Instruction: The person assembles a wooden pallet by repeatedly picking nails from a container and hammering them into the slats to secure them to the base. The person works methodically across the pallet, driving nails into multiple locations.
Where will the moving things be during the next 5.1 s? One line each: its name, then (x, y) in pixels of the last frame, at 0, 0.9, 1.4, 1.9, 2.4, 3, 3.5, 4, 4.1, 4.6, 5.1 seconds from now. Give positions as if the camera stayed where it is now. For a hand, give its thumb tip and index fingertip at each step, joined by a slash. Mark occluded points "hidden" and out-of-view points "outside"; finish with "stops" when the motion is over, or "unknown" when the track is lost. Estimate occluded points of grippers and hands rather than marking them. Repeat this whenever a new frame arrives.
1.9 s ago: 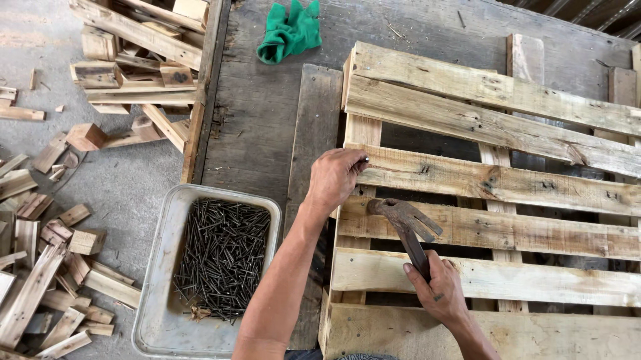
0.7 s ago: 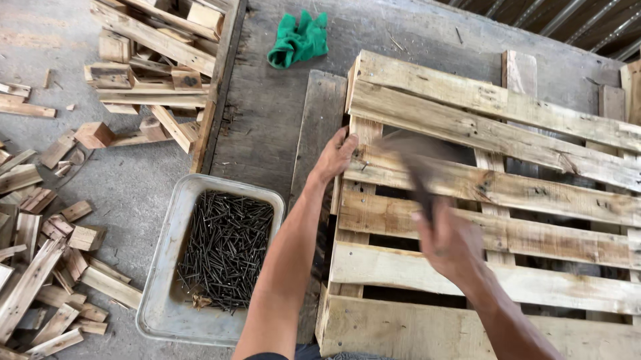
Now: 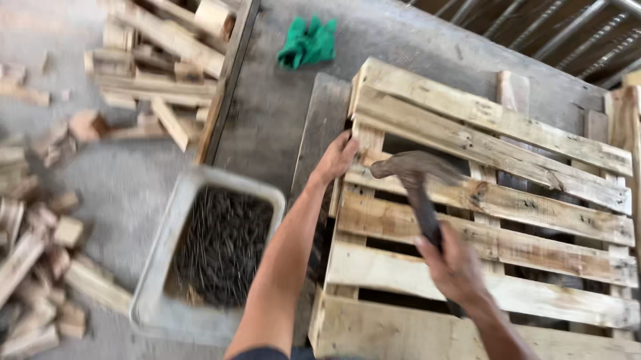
rusty claw hammer: (423, 208) (518, 227) (507, 228) (388, 221) (387, 223) (441, 203) (440, 202) (416, 169) stops
weathered wooden slat with a cracked knot: (496, 151) (496, 151) (496, 151) (501, 155) (498, 159) (489, 154) (495, 154) (491, 155) (491, 156) (488, 157) (484, 159)
left hand: (362, 132)/(365, 129) (364, 131)/(367, 137) (365, 130)/(368, 130) (356, 94)/(347, 95) (360, 113)/(353, 94) (348, 110)/(341, 90) (354, 113)/(352, 96) (357, 113)/(348, 97) (355, 113)/(347, 99) (350, 120)/(348, 107) (327, 129)/(320, 112)
right hand: (421, 244)/(432, 244) (438, 218)/(445, 214) (453, 230)/(456, 222) (386, 239)/(399, 242) (384, 247)/(394, 250) (429, 211)/(426, 221) (428, 212)/(425, 216) (406, 184)/(417, 189) stops

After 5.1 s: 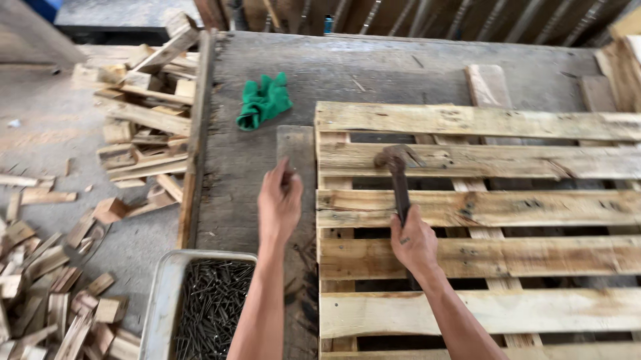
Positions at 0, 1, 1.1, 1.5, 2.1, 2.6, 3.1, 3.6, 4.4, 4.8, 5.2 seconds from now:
rusty claw hammer: (401, 195) (409, 201) (410, 203) (429, 203) (427, 207) (420, 206) (393, 174) (395, 191) (393, 194) (399, 189) (377, 169)
dark steel nail: hidden (188, 274) (228, 227) (319, 127) (327, 138) (331, 144) stops
left hand: (295, 181)/(286, 165) (196, 275)/(193, 271) (241, 233)/(233, 227) (337, 129)/(336, 122) (335, 144)/(339, 139) (343, 147)/(345, 140) (343, 149)/(342, 146) (335, 164)/(326, 139) (331, 168)/(322, 158) (329, 169)/(319, 161) (326, 163)/(316, 155)
right hand: (394, 215)/(408, 217) (397, 225)/(414, 226) (399, 227)/(414, 225) (417, 224)/(427, 223) (412, 227)/(422, 224) (407, 228)/(415, 233) (387, 195)/(395, 200) (391, 211)/(402, 213) (389, 217)/(398, 216) (390, 212)/(397, 214) (374, 192)/(379, 191)

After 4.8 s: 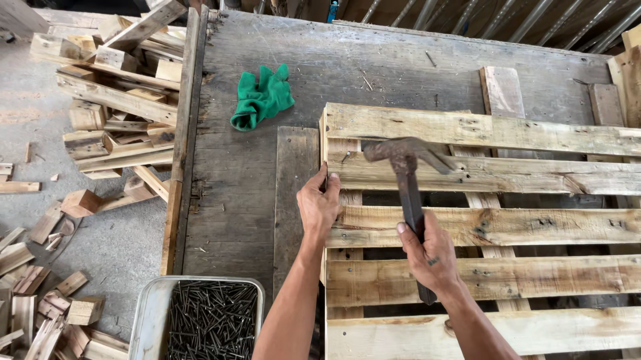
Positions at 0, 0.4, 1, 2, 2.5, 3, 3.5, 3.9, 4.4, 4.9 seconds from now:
rusty claw hammer: (412, 203) (393, 183) (417, 183) (427, 242) (502, 334) (528, 341) (557, 349) outside outside outside
dark steel nail: hidden hidden hidden hidden hidden hidden hidden (561, 208) (597, 168) (588, 170)
left hand: (334, 176)/(323, 165) (331, 169)/(319, 158) (333, 164)/(322, 152) (335, 164)/(322, 156) (303, 190)/(295, 179) (194, 305)/(184, 303) (339, 233)/(319, 220) (566, 216)/(554, 205) (601, 174)/(597, 170) (593, 174)/(588, 171)
right hand: (401, 228)/(408, 229) (388, 209)/(392, 207) (405, 211)/(410, 207) (419, 262)/(412, 263) (470, 352)/(469, 347) unknown

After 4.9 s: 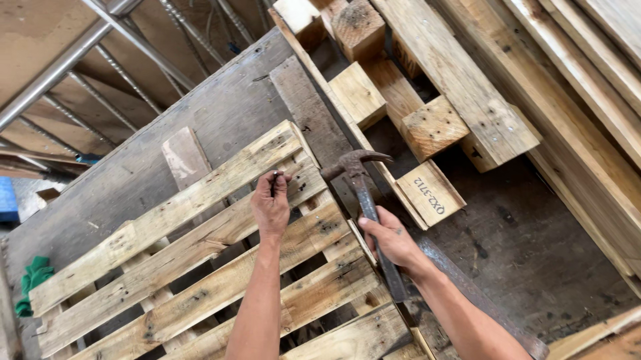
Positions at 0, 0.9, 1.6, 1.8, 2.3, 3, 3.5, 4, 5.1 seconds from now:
rusty claw hammer: (368, 208) (370, 202) (367, 202) (395, 182) (386, 214) (407, 214) (401, 186) (358, 185) (414, 123)
dark steel nail: (274, 177) (274, 179) (275, 179) (278, 178) (279, 179) (285, 173) (293, 170) (301, 172) (315, 159)
left hand: (282, 178)/(283, 174) (281, 180)/(282, 178) (285, 180)/(285, 176) (287, 178)/(287, 177) (286, 184)/(285, 176) (295, 170)/(294, 165) (304, 168)/(304, 164) (306, 165)/(309, 165) (287, 169)/(282, 163)
right hand: (363, 217)/(366, 224) (357, 213)/(359, 218) (363, 212)/(365, 217) (373, 201)/(375, 205) (376, 225)/(376, 229) (401, 239)/(402, 235) (396, 218)/(405, 215) (359, 207)/(371, 196) (370, 186)/(381, 174)

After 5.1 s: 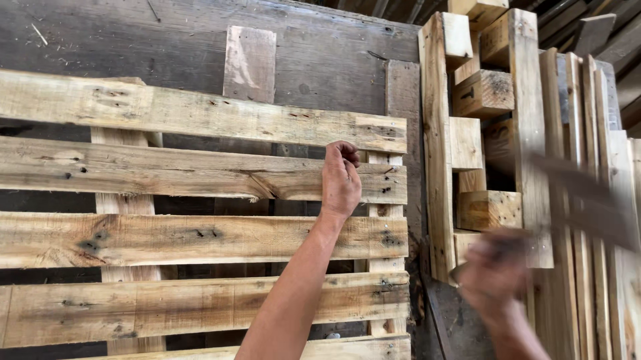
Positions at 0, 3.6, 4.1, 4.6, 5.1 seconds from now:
rusty claw hammer: (546, 220) hidden hidden hidden (410, 217)
left hand: (349, 158)/(353, 151) outside outside outside outside

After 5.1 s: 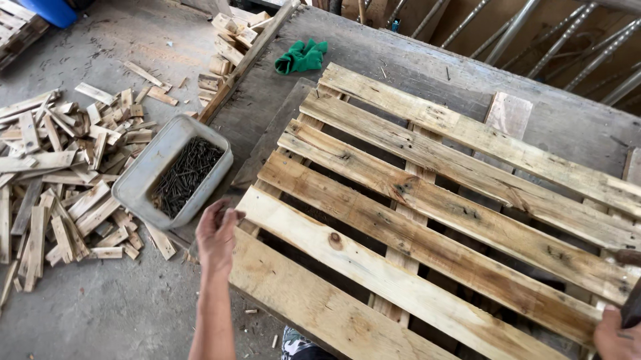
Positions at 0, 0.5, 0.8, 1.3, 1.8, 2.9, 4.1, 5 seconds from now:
rusty claw hammer: (633, 305) (513, 243) (421, 151) (398, 126) (384, 127) (373, 124) (372, 133) (367, 125)
dark steel nail: (224, 212) (297, 110) (304, 119) (303, 119) (306, 119) (324, 115) (325, 118) (334, 116)
left hand: (234, 210)/(233, 199) (300, 106)/(296, 107) (308, 113)/(303, 115) (308, 112)/(304, 117) (310, 113)/(306, 118) (324, 110)/(319, 110) (325, 116)/(324, 110) (308, 121)/(306, 108)
right hand: (608, 304)/(625, 319) (502, 253)/(499, 252) (420, 160)/(417, 165) (392, 132)/(396, 140) (383, 135)/(390, 143) (370, 136)/(382, 132) (366, 148)/(374, 152) (360, 137)/(369, 138)

